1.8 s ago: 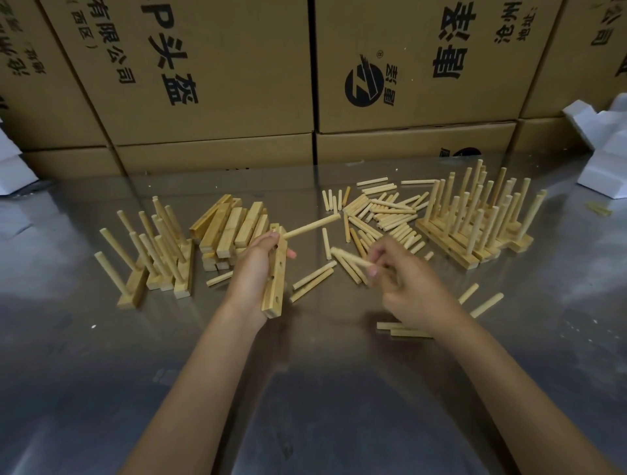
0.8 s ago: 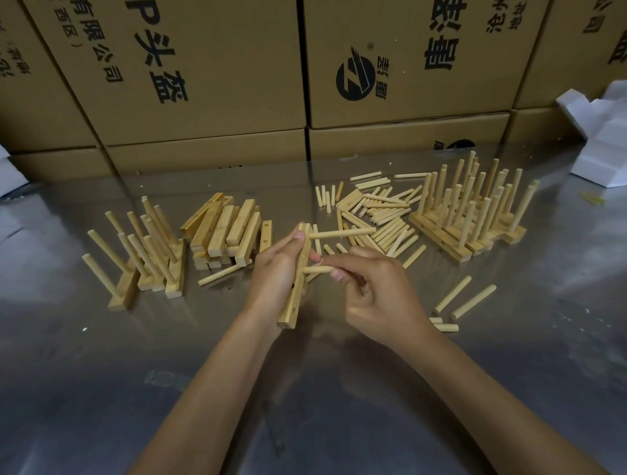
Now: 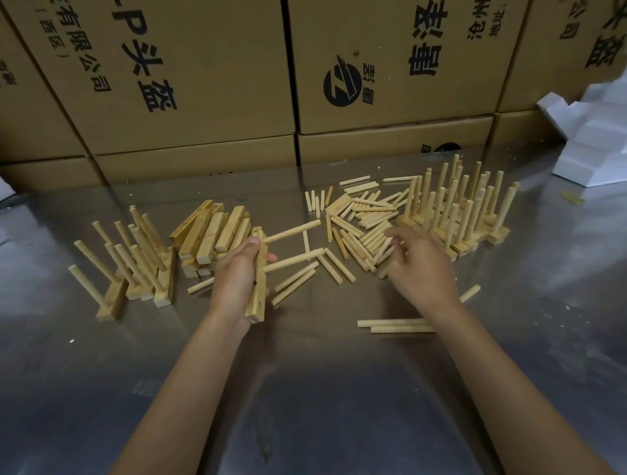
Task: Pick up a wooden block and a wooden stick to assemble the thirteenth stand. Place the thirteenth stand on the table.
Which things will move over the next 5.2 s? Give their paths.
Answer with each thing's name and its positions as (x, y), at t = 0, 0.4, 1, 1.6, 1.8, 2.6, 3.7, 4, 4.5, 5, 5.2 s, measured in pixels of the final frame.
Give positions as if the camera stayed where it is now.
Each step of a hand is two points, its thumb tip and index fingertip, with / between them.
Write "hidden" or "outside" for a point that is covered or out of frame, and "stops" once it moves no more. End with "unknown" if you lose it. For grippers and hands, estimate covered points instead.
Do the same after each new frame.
wooden block with three holes: (257, 275) (261, 276) (260, 274) (271, 276) (270, 272) (300, 236) (272, 225) stops
wooden block with three holes: (253, 240) (253, 240) (253, 240) (253, 240) (253, 240) (253, 240) (264, 255) (267, 273) (247, 278) (275, 296) (282, 298)
wooden stick: (292, 231) (299, 230) (288, 227) (308, 231) (306, 228) (308, 187) (259, 190) stops
wooden stick: (294, 260) (299, 261) (293, 253) (310, 264) (309, 262) (317, 212) (266, 200) stops
wooden stick: hidden hidden (306, 295) (298, 308) (303, 304) (331, 242) (274, 212) stops
wooden stick: (296, 276) (296, 276) (296, 276) (296, 276) (296, 276) (296, 276) hidden hidden (309, 292) (329, 260) (334, 265)
left hand: (255, 238)/(270, 238) (258, 237)/(281, 245) (253, 241)/(269, 247) (264, 234)/(275, 230) (262, 229)/(268, 218) (237, 246)/(247, 233) (229, 248)/(243, 239) (247, 232)/(260, 234) (250, 236)/(268, 234) (298, 242)/(315, 235) (305, 246)/(320, 236)
right hand: (400, 247)/(385, 229) (382, 260)/(375, 258) (300, 298)/(290, 297) (295, 307)/(279, 309) (290, 305)/(281, 308) (303, 267)/(313, 277) (252, 267)/(282, 269) (259, 278)/(278, 299) (315, 293)/(310, 292) (315, 262)/(308, 257) (320, 263)/(316, 264)

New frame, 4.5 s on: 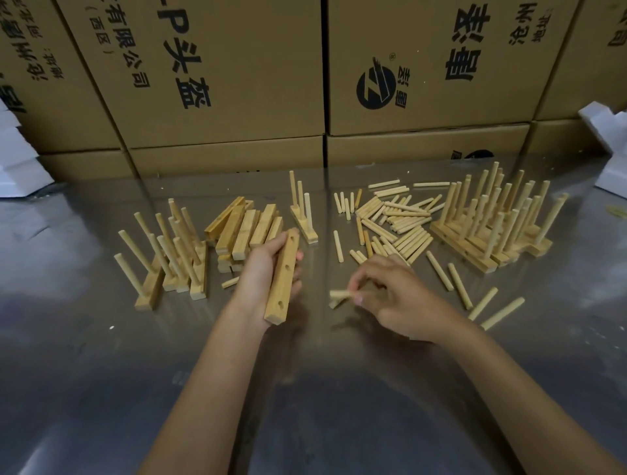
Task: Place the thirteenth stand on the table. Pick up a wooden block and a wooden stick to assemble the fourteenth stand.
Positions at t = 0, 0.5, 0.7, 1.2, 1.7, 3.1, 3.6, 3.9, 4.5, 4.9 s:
wooden block with three holes: (283, 276) (315, 296) (323, 299) (327, 292) (275, 275) (321, 282) (320, 282) (319, 276) (241, 251) (239, 250)
wooden stick: (345, 294) (371, 263) (374, 268) (364, 259) (313, 226) (366, 251) (364, 249) (362, 242) (265, 193) (264, 192)
wooden stick: (337, 304) (337, 304) (337, 304) (337, 304) (348, 296) (355, 280) (356, 281) (360, 275) (265, 218) (259, 217)
wooden stick: (231, 283) (231, 283) (231, 283) (231, 283) (231, 283) (231, 283) (231, 283) (231, 283) (256, 296) (275, 305)
left hand: (288, 234)/(305, 233) (339, 244)/(355, 237) (346, 247)/(361, 238) (355, 247)/(359, 217) (282, 238)/(298, 243) (328, 248)/(336, 238) (327, 249)/(333, 239) (324, 243)/(333, 235) (239, 220)/(255, 217) (241, 222)/(255, 219)
right hand: (352, 296)/(348, 295) (358, 264)/(351, 259) (362, 266)/(357, 267) (368, 253)/(357, 264) (354, 296)/(341, 286) (354, 276)/(342, 283) (349, 279)/(340, 284) (343, 267)/(339, 272) (252, 288)/(252, 284) (292, 304)/(286, 295)

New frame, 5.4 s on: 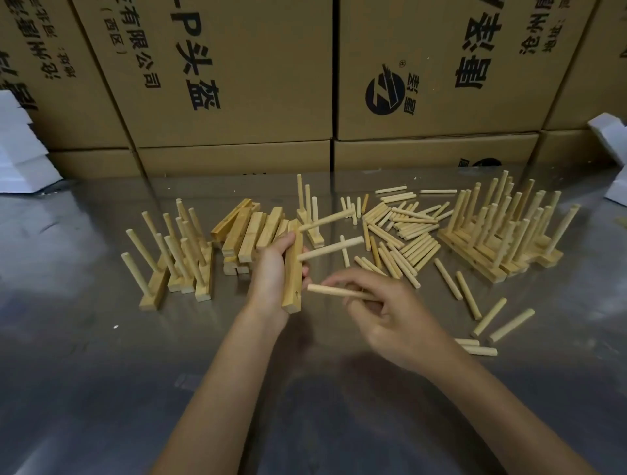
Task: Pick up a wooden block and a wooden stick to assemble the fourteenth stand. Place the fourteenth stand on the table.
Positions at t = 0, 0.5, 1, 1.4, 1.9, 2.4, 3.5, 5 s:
wooden block with three holes: (311, 229) (311, 229) (311, 229) (311, 229) (311, 229) (311, 229) (298, 207) (306, 208)
wooden block with three holes: (293, 266) (311, 270) (316, 271) (301, 271) (324, 280) (336, 272) (309, 238) (316, 238)
wooden block with three holes: (279, 243) (279, 243) (279, 243) (279, 243) (279, 243) (279, 243) (280, 240) (345, 294)
wooden stick: (301, 192) (301, 192) (301, 192) (301, 192) (301, 192) (301, 192) (292, 174) (302, 176)
wooden stick: (309, 203) (309, 203) (309, 203) (309, 203) (309, 203) (309, 203) (296, 182) (305, 184)
wooden stick: (315, 214) (315, 214) (315, 214) (315, 214) (315, 214) (315, 214) (299, 192) (307, 192)
wooden stick: (326, 220) (350, 234) (354, 231) (326, 221) (326, 228) (331, 226) (304, 200) (310, 201)
wooden stick: (330, 249) (353, 268) (358, 267) (335, 249) (334, 250) (339, 244) (308, 211) (314, 212)
wooden stick: (341, 292) (346, 307) (355, 308) (344, 284) (343, 277) (350, 264) (314, 223) (318, 224)
left hand: (294, 234)/(308, 243) (314, 237)/(320, 226) (318, 240)/(326, 232) (296, 241)/(313, 246) (313, 261)/(333, 257) (302, 266)/(297, 236) (278, 254)/(268, 242) (352, 248)/(379, 269)
right hand: (344, 299)/(323, 289) (341, 308)/(325, 299) (342, 309)/(332, 306) (352, 278)/(363, 256) (313, 312)/(328, 296) (339, 298)/(343, 291) (318, 257)/(322, 239) (344, 273)/(347, 273)

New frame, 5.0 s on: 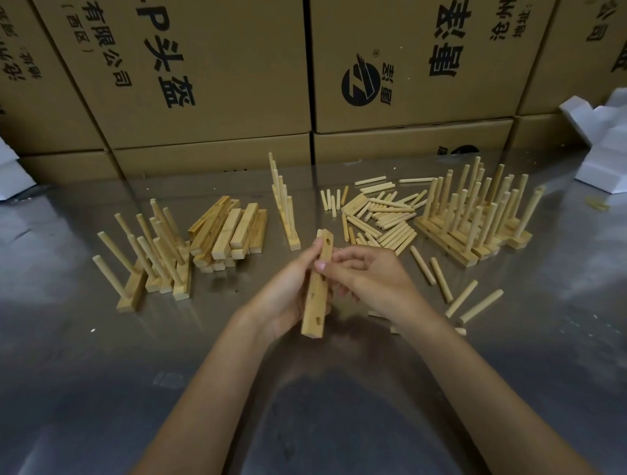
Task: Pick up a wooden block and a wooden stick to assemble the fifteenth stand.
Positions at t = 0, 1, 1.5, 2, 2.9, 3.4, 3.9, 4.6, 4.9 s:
wooden block with three holes: (318, 284) (302, 289) (307, 297) (314, 287) (299, 283) (305, 280) (304, 276) (290, 279) (290, 279)
wooden stick: hidden (345, 257) (356, 268) (353, 253) (349, 246) (353, 246) (348, 244) (328, 243) (328, 243)
wooden stick: hidden (408, 338) (408, 338) (408, 338) (336, 281) (340, 282) (341, 277) (328, 269) (328, 270)
wooden stick: hidden hidden hidden hidden (442, 282) (442, 282) (442, 282) (425, 268) (423, 262)
left hand: (324, 239)/(352, 259) (318, 252)/(337, 267) (329, 256)/(346, 263) (328, 243)/(343, 242) (318, 249)/(327, 262) (318, 243)/(326, 246) (307, 239)/(310, 230) (295, 246)/(300, 244) (296, 248)/(302, 248)
right hand: (317, 264)/(320, 264) (348, 261)/(350, 262) (346, 267)/(345, 271) (344, 249)/(350, 248) (322, 282)/(318, 275) (328, 278)/(328, 284) (321, 271)/(325, 276) (421, 278)/(434, 285) (434, 270)/(432, 278)

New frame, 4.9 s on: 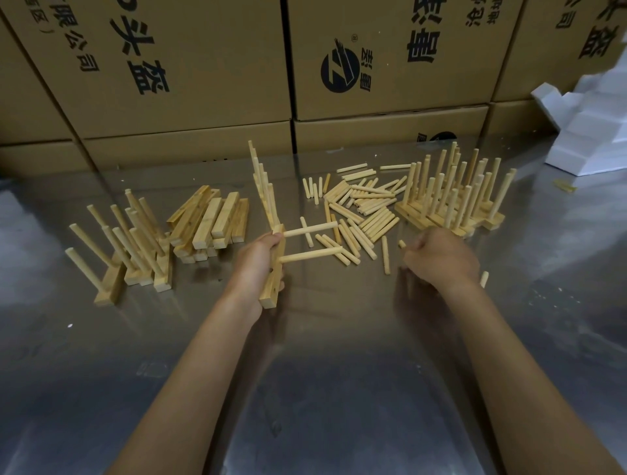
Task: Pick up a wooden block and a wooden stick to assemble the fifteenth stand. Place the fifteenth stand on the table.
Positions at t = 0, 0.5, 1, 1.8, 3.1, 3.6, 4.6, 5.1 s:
wooden block with three holes: (273, 266) (263, 260) (266, 255) (271, 258) (269, 236) (267, 221) (274, 219) (274, 219)
wooden block with three holes: hidden hidden hidden hidden hidden hidden (316, 195) (331, 267)
wooden stick: (311, 229) (297, 211) (310, 218) (284, 199) (274, 199) (272, 188) stops
wooden stick: (311, 255) (295, 232) (309, 248) (290, 223) (277, 212) (274, 199) stops
wooden stick: (403, 245) (320, 261) (297, 284) (297, 253) (285, 229) (281, 215) stops
left hand: (278, 235)/(285, 235) (271, 232)/(282, 236) (274, 222)/(277, 213) (260, 232)/(280, 231) (214, 238)/(207, 224) (225, 243)/(218, 228) (269, 205)/(276, 207) (342, 253)/(345, 265)
right hand: (414, 253)/(412, 260) (328, 267)/(318, 262) (285, 286)/(280, 284) (305, 273)/(301, 269) (284, 258)/(308, 263) (283, 240)/(308, 256) (364, 190)/(346, 204) (345, 219)/(340, 232)

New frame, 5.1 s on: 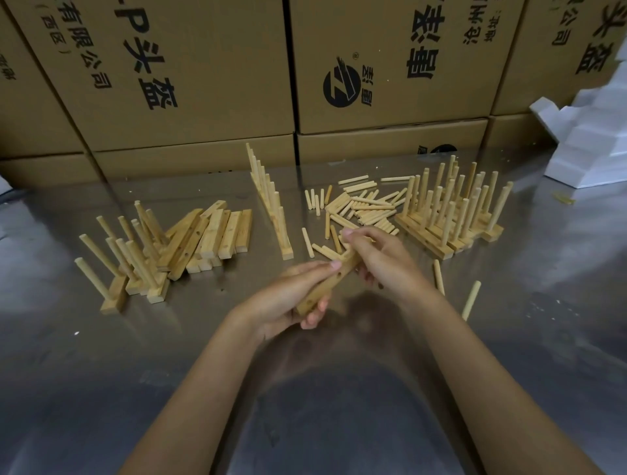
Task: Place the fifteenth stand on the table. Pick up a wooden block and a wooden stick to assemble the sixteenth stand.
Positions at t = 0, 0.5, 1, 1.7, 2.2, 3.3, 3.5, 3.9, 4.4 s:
wooden block with three holes: (330, 278) (284, 269) (278, 268) (282, 266) (281, 270) (256, 260) (253, 259) (260, 263) (275, 262)
wooden stick: hidden (336, 260) (342, 263) (310, 252) (334, 243) (300, 223) (298, 218) (302, 222) (328, 240)
wooden stick: hidden (312, 275) (312, 275) (312, 275) (312, 275) (312, 275) (307, 275) (283, 253) (299, 268)
left hand: (342, 265)/(345, 276) (283, 240)/(299, 268) (283, 240)/(292, 265) (289, 239)/(301, 252) (299, 243)/(309, 228) (267, 230)/(270, 215) (264, 230)/(268, 215) (270, 233)/(276, 222) (293, 236)/(299, 217)
right hand: (344, 231)/(340, 243) (343, 267)/(352, 265) (350, 266)/(361, 273) (327, 266)/(308, 253) (330, 245)/(321, 238) (331, 252)/(333, 257) (324, 276)/(327, 279) (312, 264)/(292, 249) (303, 270)/(300, 282)

